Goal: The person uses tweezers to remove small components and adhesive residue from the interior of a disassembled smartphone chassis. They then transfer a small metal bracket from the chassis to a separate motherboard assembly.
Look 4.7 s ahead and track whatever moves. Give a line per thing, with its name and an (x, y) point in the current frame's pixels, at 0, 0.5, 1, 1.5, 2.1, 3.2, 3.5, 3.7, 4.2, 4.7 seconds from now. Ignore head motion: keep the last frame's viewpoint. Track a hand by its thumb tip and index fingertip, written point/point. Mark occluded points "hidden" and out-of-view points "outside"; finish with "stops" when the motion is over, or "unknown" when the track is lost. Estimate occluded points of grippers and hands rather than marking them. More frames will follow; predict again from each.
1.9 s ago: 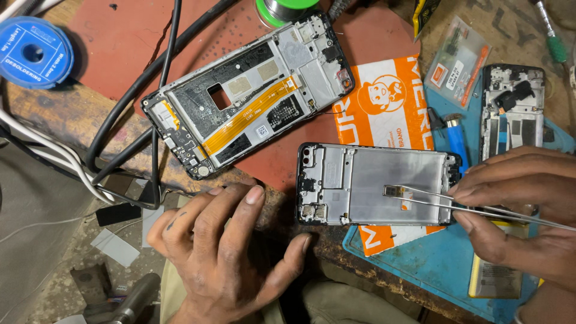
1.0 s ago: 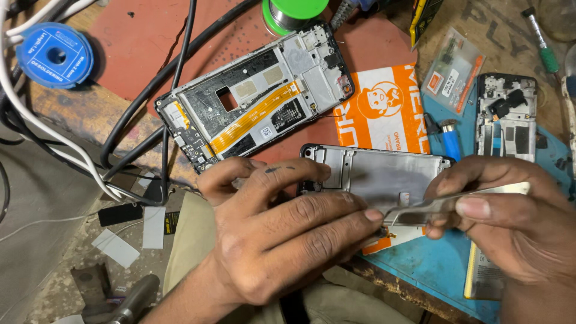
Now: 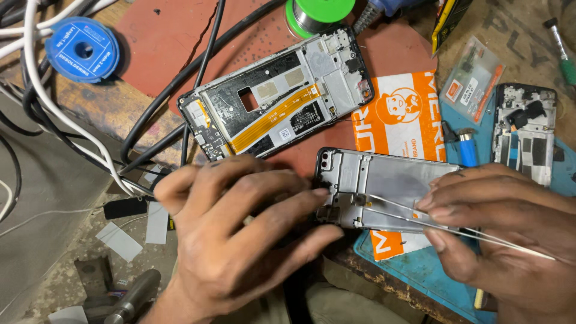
curved metal tweezers: (459, 227) (416, 204) (418, 208) (415, 208) (414, 211) (425, 215) (422, 215) (422, 215) stops
small black and gold phone component: (360, 198) (329, 187) (331, 185) (332, 186) (331, 187) (331, 187) (330, 186) (330, 187) (330, 187) hidden
left hand: (335, 227)/(316, 191) (315, 229)/(300, 203) (318, 227)/(303, 201) (319, 229)/(304, 204) (325, 228)/(313, 191) (333, 234)/(319, 187) (332, 239)/(316, 189) (332, 239)/(316, 189) (333, 237)/(317, 190) (346, 242)/(323, 188)
right hand: (422, 229)/(440, 210) (390, 209)/(401, 184) (391, 206)/(402, 187) (390, 206)/(401, 187) (387, 209)/(398, 190) (397, 209)/(408, 197) (396, 207)/(406, 195) (393, 208)/(404, 196) (394, 208)/(402, 196) (389, 212)/(401, 200)

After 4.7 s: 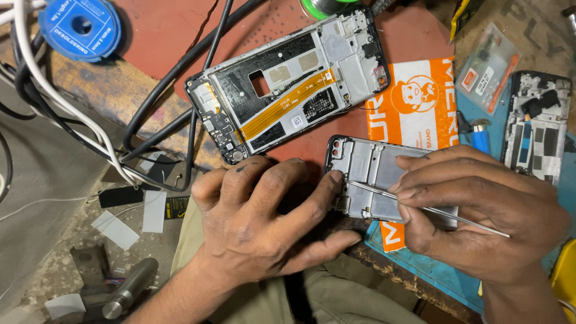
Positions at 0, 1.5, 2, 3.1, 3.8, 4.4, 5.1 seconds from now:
curved metal tweezers: (429, 209) (488, 187) (512, 184) (508, 182) (503, 183) (500, 183) (497, 177)
left hand: (354, 232)/(333, 178) (348, 240)/(316, 173) (339, 234)/(301, 176) (323, 245)/(326, 212) (324, 239)/(319, 192) (327, 241)/(310, 205) (327, 239)/(319, 197)
right hand: (398, 203)/(412, 191) (463, 176)/(488, 177) (494, 175)/(519, 174) (491, 171)/(513, 173) (484, 177)/(509, 176) (482, 179)/(504, 175) (479, 171)/(500, 166)

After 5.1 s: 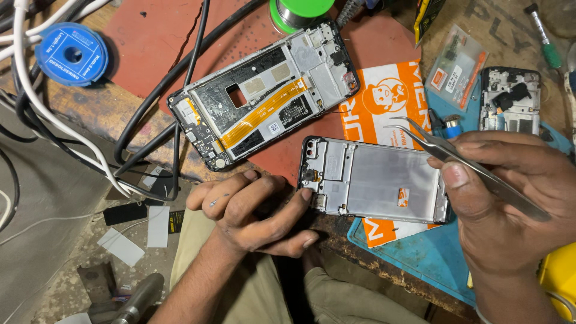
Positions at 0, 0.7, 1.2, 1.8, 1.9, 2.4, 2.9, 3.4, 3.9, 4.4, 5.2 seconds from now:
curved metal tweezers: (472, 168) (465, 139) (414, 155) (455, 143) (441, 143) (418, 142) (480, 156) (535, 161) (454, 155) (479, 143) (480, 149)
bare silver phone frame: (374, 180) (375, 179) (378, 180) (373, 214) (372, 215) (373, 210) (375, 203) (375, 203) (381, 198) (390, 163) (392, 179)
phone chassis with orange ribbon cable: (264, 95) (264, 95) (264, 95) (264, 95) (264, 95) (264, 95) (264, 95) (266, 96) (292, 129) (311, 204) (292, 193)
left hand: (316, 238)/(306, 199) (314, 240)/(299, 193) (312, 239)/(288, 189) (317, 233)/(285, 190) (317, 228)/(283, 189) (312, 205)/(285, 177) (305, 202)/(279, 179) (301, 141)/(259, 39) (301, 186)/(263, 73) (312, 228)/(289, 171) (292, 210)/(278, 167)
right hand: (454, 164)/(475, 157) (475, 149)/(452, 129) (372, 234)/(402, 151) (398, 194)/(451, 114) (393, 200)/(433, 123) (396, 192)/(405, 134) (449, 152)/(480, 108) (475, 158)/(487, 164) (400, 165)/(446, 172) (423, 145)/(469, 159) (420, 146)/(466, 159)

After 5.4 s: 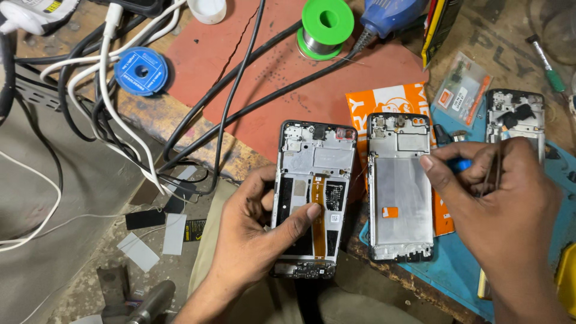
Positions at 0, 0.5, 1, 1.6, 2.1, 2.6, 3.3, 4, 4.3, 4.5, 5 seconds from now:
curved metal tweezers: (493, 167) (513, 231) (491, 189) (470, 266) (453, 266) (451, 269) (441, 268) (435, 265) (434, 266) (433, 268) (434, 260)
bare silver phone frame: (400, 186) (399, 170) stops
phone chassis with orange ribbon cable: (312, 200) (315, 205) (311, 205) (351, 267) (349, 271) (352, 277) (346, 279) stops
left hand: (308, 214)/(297, 179) (308, 217)/(301, 186) (305, 219)/(299, 184) (327, 265)/(353, 225) (327, 261)/(351, 235) (343, 243)/(343, 250) (358, 267)/(359, 235) (358, 257)/(365, 234) (358, 255)/(364, 236) stops
right hand: (433, 162)/(478, 179) (575, 223)/(506, 203) (467, 180)/(492, 167) (439, 265)/(461, 242) (405, 266)/(425, 243) (410, 270)/(420, 245) (400, 276)/(407, 250) (402, 276)/(401, 247) (403, 281)/(400, 250) (404, 281)/(399, 250) (404, 266)/(404, 241)

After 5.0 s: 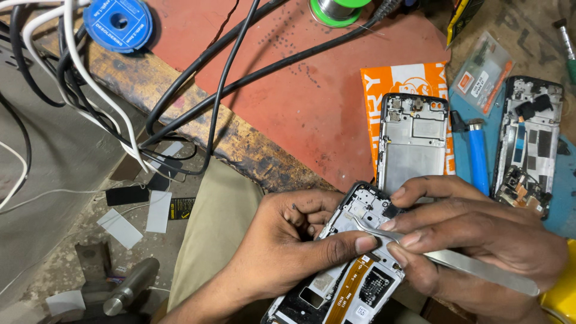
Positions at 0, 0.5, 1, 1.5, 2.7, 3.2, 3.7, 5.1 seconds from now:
curved metal tweezers: (441, 256) (441, 251) (437, 250) (441, 248) (475, 228) (490, 233) (477, 260) (468, 271)
phone chassis with orange ribbon cable: (342, 270) (340, 268) (343, 267) (340, 268) (348, 266) (372, 232) (392, 242) (403, 217)
left hand: (362, 247)/(364, 230) (364, 244)/(367, 227) (363, 240)/(359, 230) (365, 243)/(366, 228) (361, 236)/(368, 210) (285, 159)/(367, 122) (320, 194)/(389, 128) (321, 234)/(369, 121)
right hand: (407, 260)/(411, 235) (401, 256)/(409, 235) (400, 258)/(408, 234) (399, 252)/(411, 230) (441, 237)/(458, 220) (450, 232)/(483, 225) (436, 245)/(465, 229) (429, 259)/(452, 245)

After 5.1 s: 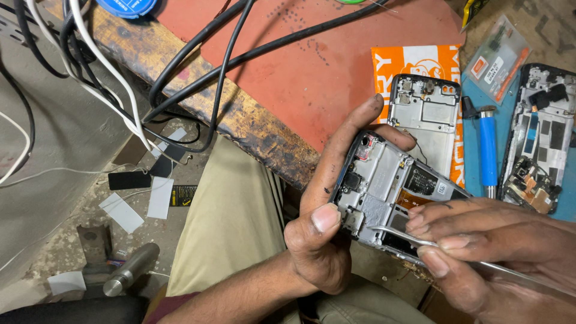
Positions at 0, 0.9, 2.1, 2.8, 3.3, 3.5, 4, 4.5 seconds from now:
curved metal tweezers: (472, 260) (477, 275) (468, 254) (463, 254) (461, 252) (466, 257) (463, 263) (464, 265)
phone chassis with orange ribbon cable: (409, 200) (400, 213) (392, 215) (392, 214) (392, 212) stops
left hand: (324, 210)/(377, 104) (310, 194)/(355, 170) (308, 196)/(351, 170) (307, 192)/(350, 170) (312, 189)/(359, 165) (335, 236)/(364, 150) (341, 239)/(363, 146) (337, 233)/(363, 146)
right hand: (432, 249)/(457, 233) (418, 263)/(432, 248) (404, 255)/(415, 241) (405, 261)/(409, 241) (405, 255)/(411, 244) (401, 252)/(410, 241) (402, 264)/(415, 251) (406, 265)/(419, 256)

